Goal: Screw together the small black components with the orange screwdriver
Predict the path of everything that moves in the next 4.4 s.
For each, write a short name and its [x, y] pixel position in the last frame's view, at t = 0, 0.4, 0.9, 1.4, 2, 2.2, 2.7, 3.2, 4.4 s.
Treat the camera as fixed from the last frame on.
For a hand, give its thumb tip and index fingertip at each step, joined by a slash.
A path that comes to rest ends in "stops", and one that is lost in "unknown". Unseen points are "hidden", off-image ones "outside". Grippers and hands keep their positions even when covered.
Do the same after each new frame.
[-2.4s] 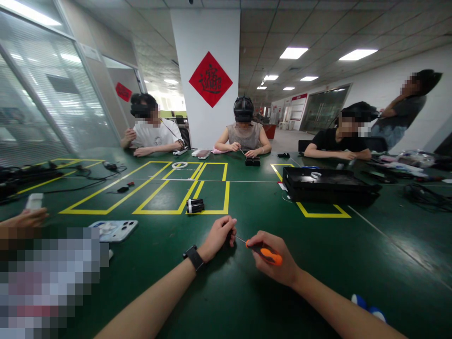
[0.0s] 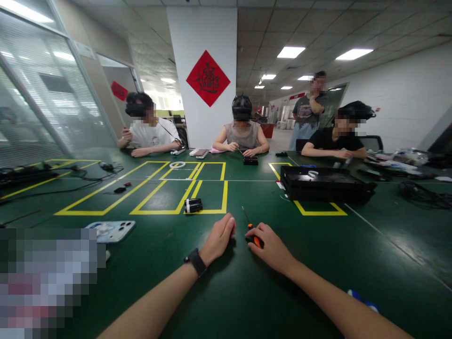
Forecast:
small black component: hidden hidden [230, 231] [250, 232] [274, 225] [275, 225] [333, 215] [363, 219] hidden
left hand: [233, 219]/[236, 230] [247, 233]/[245, 233] [233, 229]/[230, 211] [253, 241]/[247, 216] [254, 256]/[253, 254] [254, 256]/[252, 255] [250, 245]/[253, 246] [249, 239]/[253, 237] [230, 220]/[244, 224]
right hand: [251, 244]/[247, 237] [251, 244]/[248, 237] [249, 245]/[246, 227] [252, 244]/[246, 220] [279, 233]/[270, 227] [279, 228]/[274, 226] [329, 218]/[330, 210] [363, 222]/[363, 212] [338, 209]/[335, 207]

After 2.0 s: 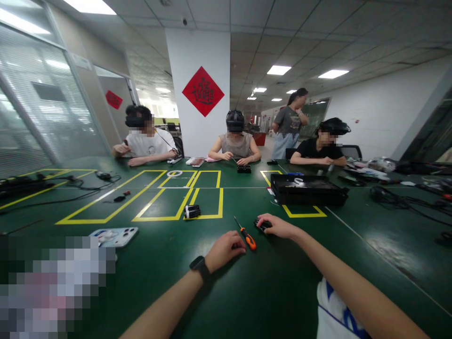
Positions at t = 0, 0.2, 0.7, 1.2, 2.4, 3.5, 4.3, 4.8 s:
small black component: [263, 225] [263, 225] [312, 216] [337, 218] hidden [333, 216] [336, 216] [336, 220]
left hand: [247, 251]/[245, 250] [246, 251]/[245, 251] [243, 242]/[246, 243] [242, 237]/[245, 236] [226, 222]/[238, 225] [220, 219]/[232, 223] [222, 219]/[233, 224] [201, 215]/[201, 207]
right hand: [267, 232]/[260, 227] [267, 228]/[263, 227] [309, 219]/[310, 212] [338, 222]/[338, 213] [316, 210]/[314, 209] [333, 218]/[335, 215] [335, 219]/[337, 211] [340, 213]/[342, 212]

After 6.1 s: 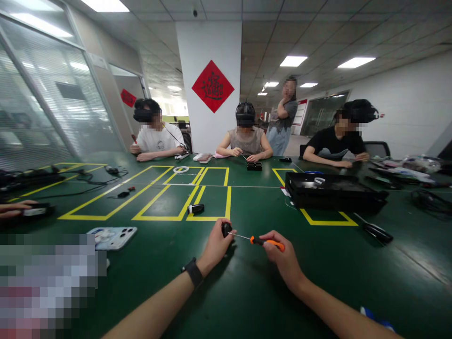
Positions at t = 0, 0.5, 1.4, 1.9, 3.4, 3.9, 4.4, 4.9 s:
orange and black screwdriver: [264, 243] [270, 252] [270, 260] [270, 260] [270, 255] [266, 243] stops
small black component with white end: [227, 231] [232, 237] [233, 238] [233, 238] [233, 238] [228, 233] [230, 235] [232, 233]
left hand: [235, 230]/[232, 223] [242, 241]/[239, 233] [245, 243]/[241, 235] [245, 243]/[242, 236] [243, 242]/[241, 233] [237, 230]/[236, 228] [239, 236]/[238, 230] [240, 234]/[240, 229]
right hand: [267, 241]/[263, 241] [266, 253]/[261, 252] [263, 262]/[256, 262] [263, 263]/[257, 258] [266, 257]/[262, 255] [267, 245]/[264, 240] [267, 244]/[258, 243] [265, 247]/[261, 235]

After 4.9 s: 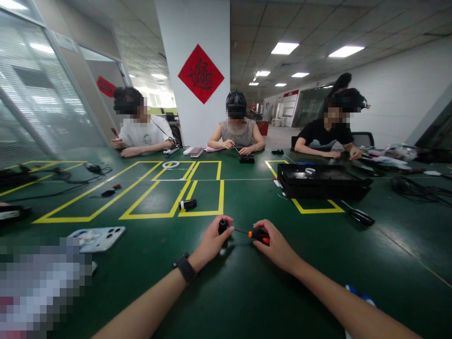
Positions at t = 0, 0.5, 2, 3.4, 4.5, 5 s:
left hand: [232, 228]/[232, 223] [230, 224]/[231, 225] [231, 230]/[230, 225] [231, 229]/[231, 227] [217, 215]/[226, 220] [231, 227]/[231, 226]
right hand: [257, 238]/[253, 228] [258, 235]/[252, 231] [255, 240]/[251, 232] [256, 236]/[250, 233] [254, 240]/[249, 237] [253, 242]/[249, 238]

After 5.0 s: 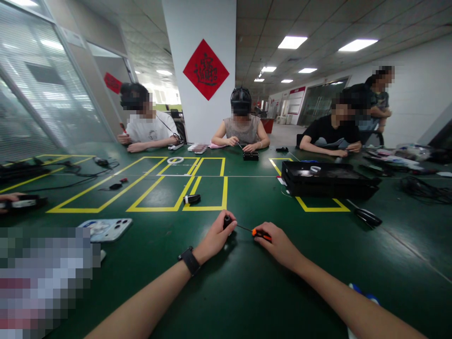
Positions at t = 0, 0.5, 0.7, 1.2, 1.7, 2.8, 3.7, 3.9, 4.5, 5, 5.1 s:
left hand: [236, 222]/[236, 221] [238, 224]/[239, 220] [238, 225]/[239, 217] [239, 225]/[239, 218] [239, 227]/[239, 218] [239, 227]/[238, 217] [237, 226]/[237, 214] [238, 227]/[238, 216] [239, 228]/[240, 219] stops
right hand: [258, 238]/[254, 233] [260, 234]/[256, 230] [262, 231]/[257, 229] [263, 229]/[256, 231] [263, 230]/[256, 232] [261, 234]/[257, 231] [259, 227]/[255, 230] [259, 231]/[258, 228] [261, 231]/[257, 225] stops

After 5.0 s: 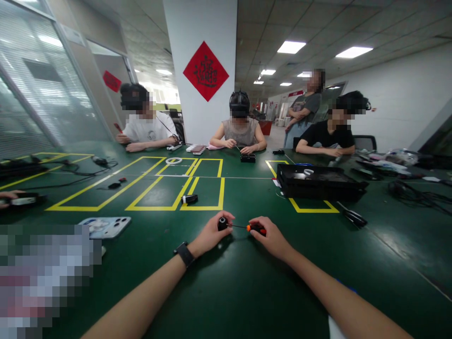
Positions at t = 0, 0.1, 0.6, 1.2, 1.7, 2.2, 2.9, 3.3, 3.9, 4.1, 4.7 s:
left hand: [233, 229]/[235, 220] [233, 229]/[235, 220] [233, 228]/[234, 218] [231, 227]/[233, 218] [231, 228]/[233, 219] [232, 228]/[233, 219] [230, 220]/[232, 222] [231, 224]/[233, 222] [232, 227]/[232, 223] stops

